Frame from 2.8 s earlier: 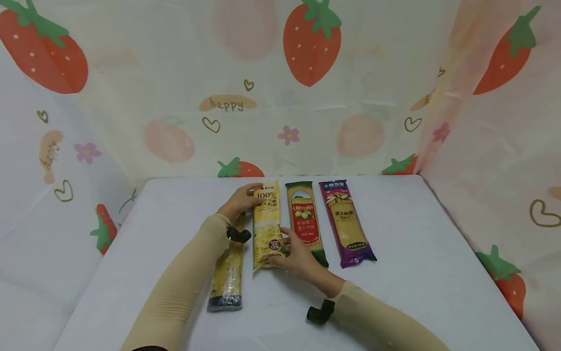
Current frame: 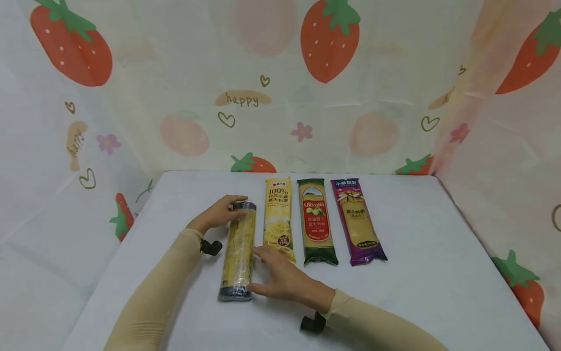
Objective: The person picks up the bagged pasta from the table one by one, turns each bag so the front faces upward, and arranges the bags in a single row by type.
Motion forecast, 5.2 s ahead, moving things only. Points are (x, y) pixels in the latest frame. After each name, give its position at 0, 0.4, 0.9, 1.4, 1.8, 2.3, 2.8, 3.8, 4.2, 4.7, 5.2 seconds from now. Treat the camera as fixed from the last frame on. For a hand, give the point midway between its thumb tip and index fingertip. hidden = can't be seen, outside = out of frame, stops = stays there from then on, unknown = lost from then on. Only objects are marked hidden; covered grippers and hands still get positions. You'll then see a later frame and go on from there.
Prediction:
clear spaghetti bag with dark blue ends: (239, 249) (239, 250) (239, 251) (239, 252) (239, 252) (239, 250) (245, 240) (254, 227) (258, 224) (259, 225) (256, 221)
left hand: (247, 202) (248, 205) (249, 207) (249, 209) (249, 209) (243, 203) (243, 190) (244, 190) (245, 188) (239, 187) (242, 185)
right hand: (247, 260) (240, 265) (236, 269) (235, 271) (237, 270) (239, 267) (247, 256) (259, 239) (263, 235) (269, 236) (264, 238)

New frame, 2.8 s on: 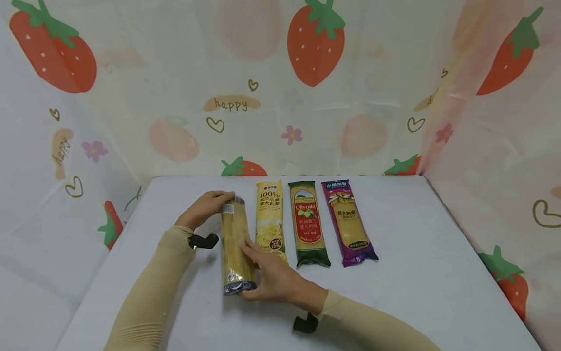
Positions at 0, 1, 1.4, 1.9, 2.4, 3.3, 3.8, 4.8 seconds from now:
clear spaghetti bag with dark blue ends: (237, 245) (245, 231) (250, 228) (250, 229) (247, 225) (235, 218) stops
left hand: (234, 194) (235, 194) (236, 192) (230, 192) (233, 189) (231, 182) (232, 185) (233, 191)
right hand: (239, 261) (251, 242) (254, 238) (260, 239) (256, 242) (239, 236) (236, 235) (234, 237)

